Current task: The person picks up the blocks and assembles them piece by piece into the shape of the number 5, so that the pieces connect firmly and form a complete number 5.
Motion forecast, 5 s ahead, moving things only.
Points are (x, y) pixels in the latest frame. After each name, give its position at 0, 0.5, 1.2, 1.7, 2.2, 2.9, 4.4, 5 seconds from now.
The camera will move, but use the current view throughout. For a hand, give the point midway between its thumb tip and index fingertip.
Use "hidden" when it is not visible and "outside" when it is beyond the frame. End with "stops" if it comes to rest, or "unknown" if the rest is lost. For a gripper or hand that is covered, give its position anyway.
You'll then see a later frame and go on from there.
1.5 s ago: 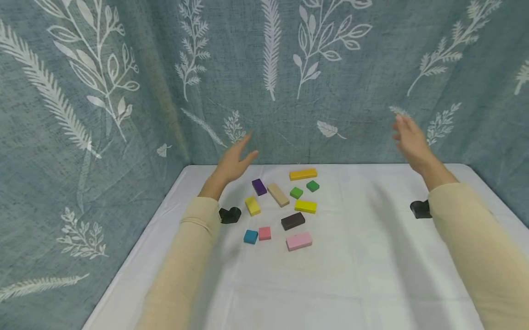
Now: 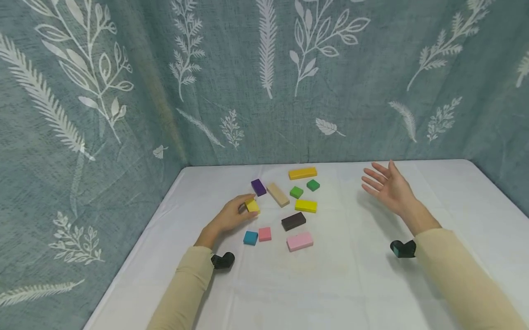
long orange block: (303, 172) (303, 172) (303, 172) (303, 172) (303, 172) (299, 174) (342, 173) (350, 187)
right hand: (368, 161) (351, 162) (327, 164) (314, 165) (302, 168) (292, 174) (335, 174) (341, 188)

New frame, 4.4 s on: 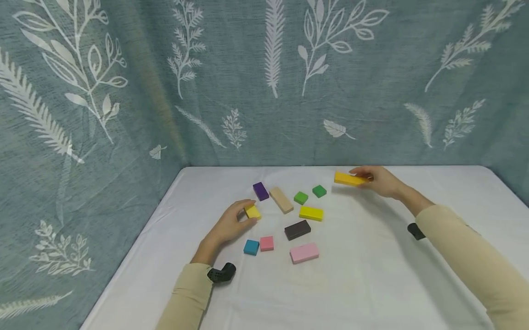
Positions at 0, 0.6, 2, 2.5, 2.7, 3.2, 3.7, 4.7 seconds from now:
long orange block: (351, 180) (361, 196) (359, 197) (355, 196) stops
right hand: (342, 179) (348, 194) (345, 195) (340, 190) (334, 183) (316, 180) (308, 183) (303, 187)

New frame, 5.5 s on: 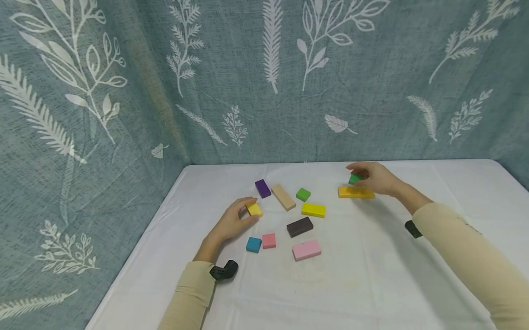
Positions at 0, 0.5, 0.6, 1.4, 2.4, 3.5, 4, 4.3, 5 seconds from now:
small dark green block: (355, 179) (383, 185) (385, 187) (380, 192) hidden (379, 192) stops
bright yellow block: (313, 210) (313, 210) (313, 210) (313, 210) (313, 210) (314, 209) (325, 210) (344, 209) (356, 211)
right hand: (337, 176) (362, 181) (364, 182) (360, 187) (328, 186) (300, 207) (313, 207) (331, 206) (345, 208)

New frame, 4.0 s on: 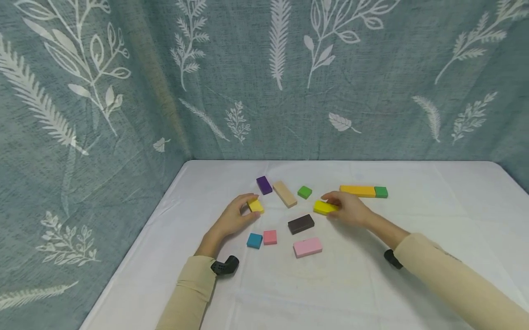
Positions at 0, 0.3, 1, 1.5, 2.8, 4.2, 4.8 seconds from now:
bright yellow block: (326, 208) (345, 208) (357, 210) (355, 211) (347, 204) stops
right hand: (314, 205) (332, 205) (346, 207) (345, 209) (339, 204) (304, 205) (288, 219)

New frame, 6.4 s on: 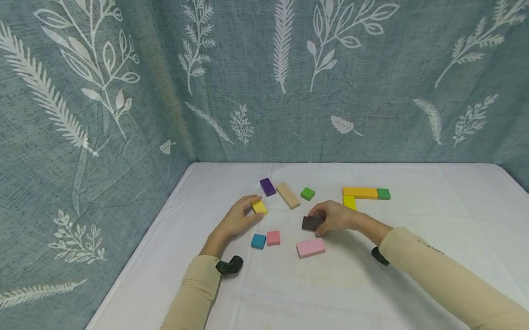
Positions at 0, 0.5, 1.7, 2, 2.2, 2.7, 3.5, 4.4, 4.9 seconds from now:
dark brown block: (314, 224) (318, 225) (356, 230) (354, 228) stops
right hand: (300, 223) (305, 223) (343, 228) (342, 226) (341, 225) (342, 224) (342, 223) (341, 223) (345, 216)

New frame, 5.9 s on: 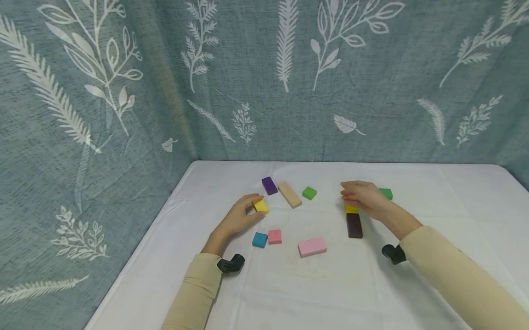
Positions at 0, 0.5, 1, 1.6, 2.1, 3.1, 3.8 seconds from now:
long natural wood block: (289, 194) (289, 194) (289, 194) (289, 194) (289, 195) (326, 185) (364, 198)
right hand: (330, 184) (305, 187) (290, 192) (281, 193) (282, 195) (318, 185) (354, 198)

